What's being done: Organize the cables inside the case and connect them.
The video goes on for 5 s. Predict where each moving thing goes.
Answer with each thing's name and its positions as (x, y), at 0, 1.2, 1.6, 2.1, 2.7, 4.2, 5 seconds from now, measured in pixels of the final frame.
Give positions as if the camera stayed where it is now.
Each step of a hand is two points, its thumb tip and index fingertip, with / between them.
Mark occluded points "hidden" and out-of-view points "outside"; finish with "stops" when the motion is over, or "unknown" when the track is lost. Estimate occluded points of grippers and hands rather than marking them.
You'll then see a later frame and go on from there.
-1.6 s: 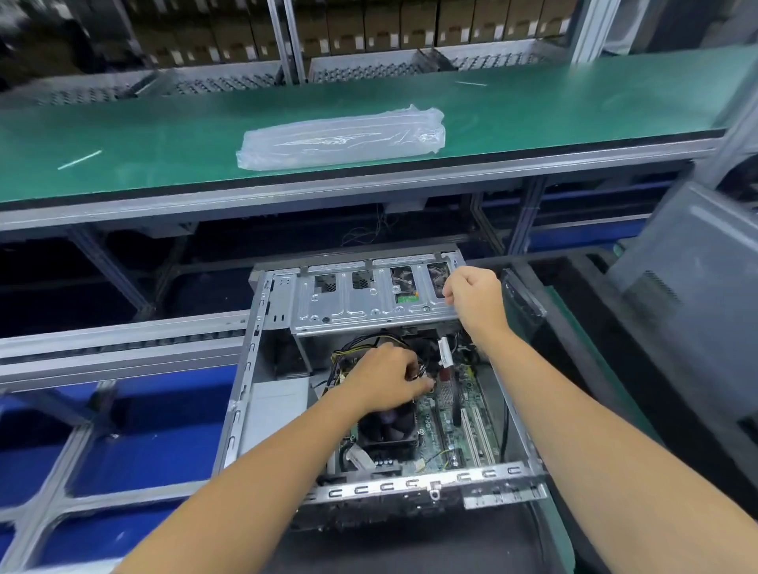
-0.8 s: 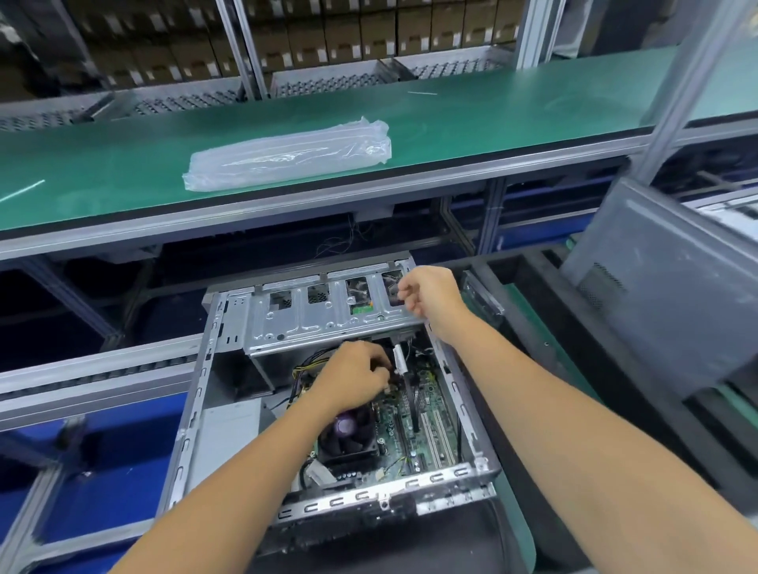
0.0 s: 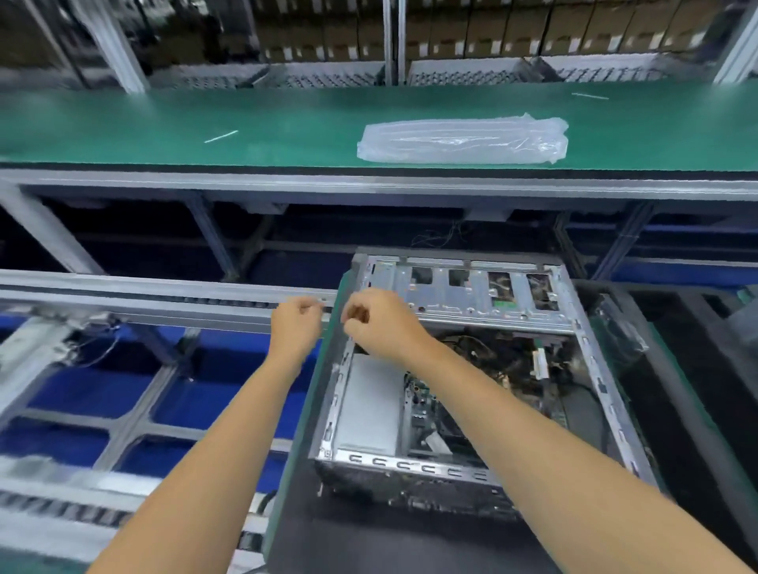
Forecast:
white zip tie: hidden hidden hidden hidden (592, 267) (532, 364) (546, 350)
right hand: (351, 319)/(342, 324) (320, 340)/(325, 348) (322, 338)/(327, 344) (327, 330)/(327, 335) (592, 296)/(592, 286) (545, 370)/(536, 364) (552, 346)/(549, 358)

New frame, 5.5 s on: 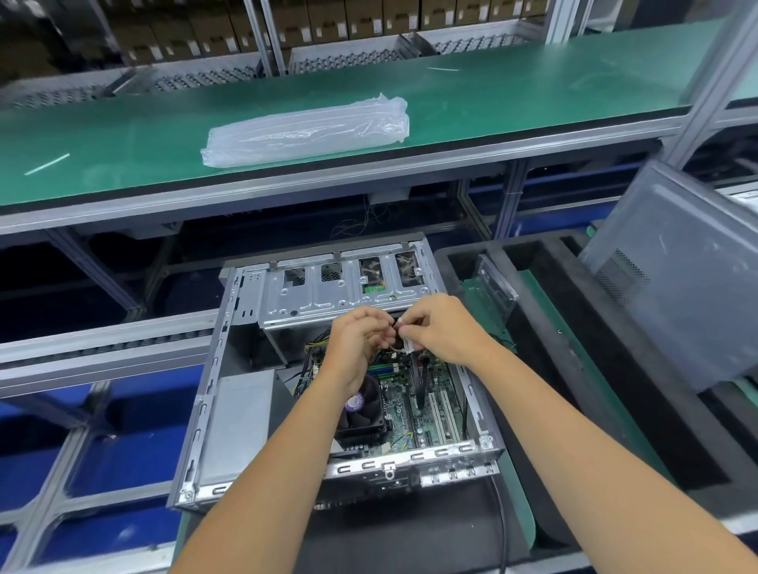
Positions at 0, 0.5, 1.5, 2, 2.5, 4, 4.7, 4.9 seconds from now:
white zip tie: (396, 327) (390, 323) (405, 321) (401, 323) (401, 324) (424, 321) (420, 328) (419, 330)
yellow and black power cable bundle: (319, 343) (319, 343) (319, 343) (319, 343) (319, 343) (319, 343) (358, 334) (347, 333)
left hand: (383, 327)/(391, 322) (376, 317)/(383, 308) (401, 326)/(402, 324) (400, 324)/(403, 326) (402, 325)/(404, 332) (410, 335)/(409, 340) (348, 328)/(354, 329) (335, 354)/(337, 357)
right hand: (401, 328)/(399, 335) (389, 337)/(394, 341) (414, 310)/(407, 304) (410, 318)/(405, 317) (407, 324)/(403, 324) (452, 299)/(445, 291) (402, 309)/(396, 328) (403, 303)/(390, 325)

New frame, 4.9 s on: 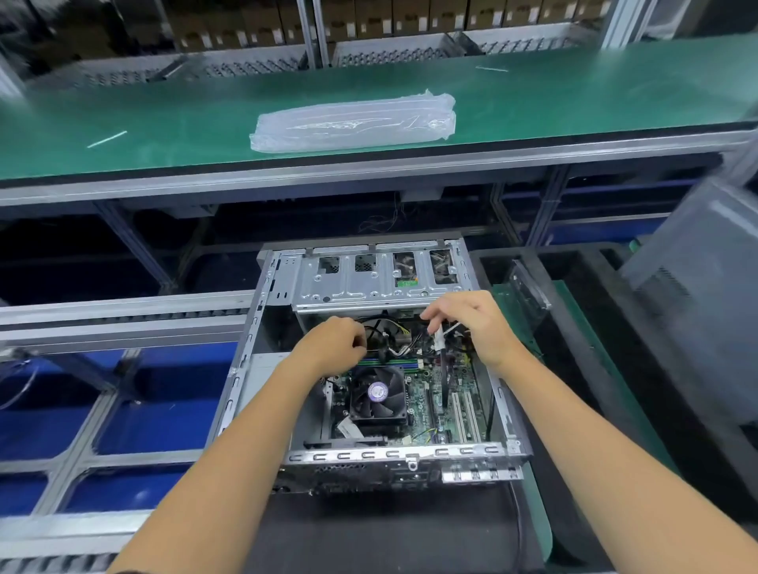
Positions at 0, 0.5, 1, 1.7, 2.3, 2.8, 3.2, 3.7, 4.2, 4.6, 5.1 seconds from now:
black cable bundle with white tag: (443, 361) (442, 377) (442, 394) (442, 364) stops
thin multicolored fan cable: (424, 433) (424, 433) (424, 433) (424, 433) (424, 433) (424, 433) (424, 433) (419, 432) (416, 432) (417, 443) (414, 450)
yellow and black power cable bundle: (377, 324) (372, 323) (370, 321) (373, 321) (400, 333) (345, 332) (350, 331) (368, 324) stops
left hand: (363, 343)/(364, 347) (353, 313)/(359, 319) (342, 310)/(359, 315) (339, 329)/(364, 335) (390, 338)/(384, 335) (399, 332)/(386, 328) (404, 340)/(395, 347) (412, 438)/(424, 421) (433, 413)/(446, 419) (427, 418)/(444, 427) (428, 432)/(419, 432)
right hand: (438, 298)/(422, 320) (412, 335)/(414, 348) (425, 352)/(416, 356) (442, 320)/(427, 322) (446, 316)/(432, 322) (439, 316)/(427, 323) (436, 319)/(427, 326) (433, 270)/(424, 282) (423, 276)/(436, 294) (425, 273)/(439, 290) (423, 277)/(430, 297)

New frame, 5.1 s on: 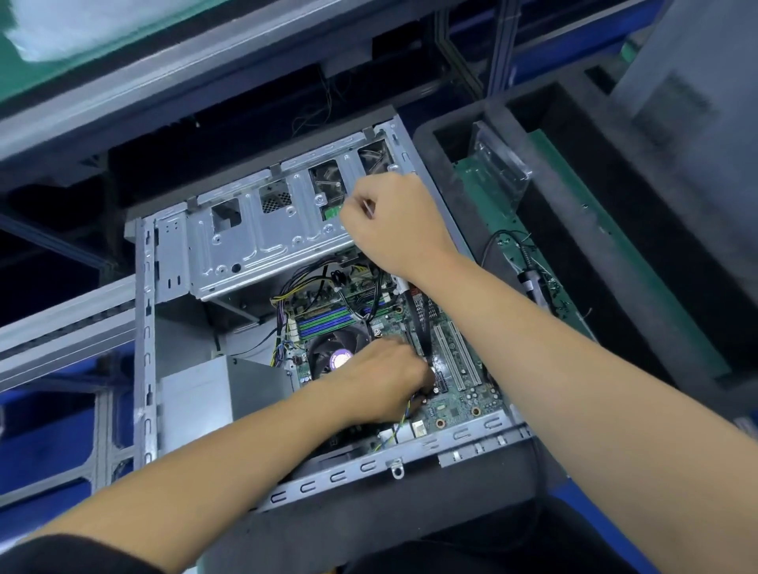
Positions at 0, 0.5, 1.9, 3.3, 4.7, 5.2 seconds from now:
thin multicolored fan cable: (405, 412) (409, 413) (426, 422) (426, 402) (405, 410) (413, 416)
left hand: (417, 387)/(406, 389) (413, 390)/(407, 389) (420, 381)/(430, 384) (424, 373)/(430, 361) (412, 396)/(400, 387) (399, 384)/(401, 392)

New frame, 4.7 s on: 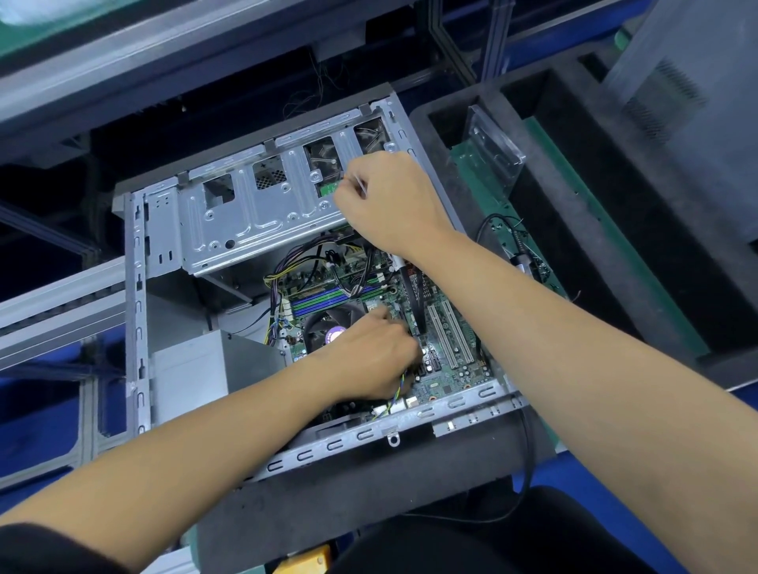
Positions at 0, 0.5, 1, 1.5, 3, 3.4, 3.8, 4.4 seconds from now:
thin multicolored fan cable: (399, 387) (407, 393) (409, 396) stops
left hand: (406, 373)/(395, 364) (393, 362)/(395, 369) (399, 353)/(405, 363) (400, 352)/(410, 363) (393, 359)/(402, 366) (396, 355)/(406, 366) (395, 353)/(405, 365) (397, 351)/(412, 363)

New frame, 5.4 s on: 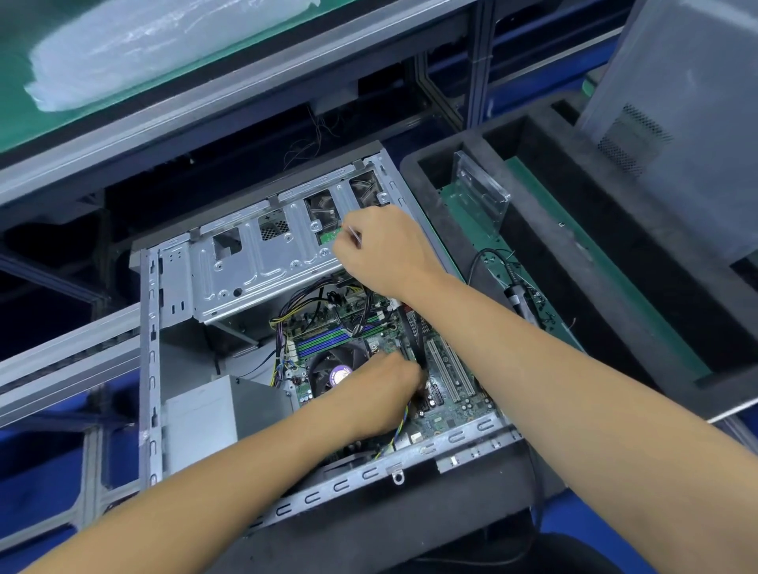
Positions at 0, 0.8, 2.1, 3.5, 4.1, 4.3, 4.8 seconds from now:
thin multicolored fan cable: (402, 424) (408, 432) (407, 438) (406, 418) hidden hidden hidden
left hand: (395, 386)/(404, 391) (401, 395)/(408, 395) (399, 397)/(404, 407) (414, 403)/(412, 395) (344, 249)/(351, 243) (338, 263)/(346, 255) (338, 269)/(350, 256)
right hand: (347, 231)/(366, 247) (345, 232)/(366, 247) (346, 233)/(367, 250) (344, 233)/(366, 251) (342, 236)/(365, 261) (340, 252)/(359, 272) (357, 280)/(374, 297)

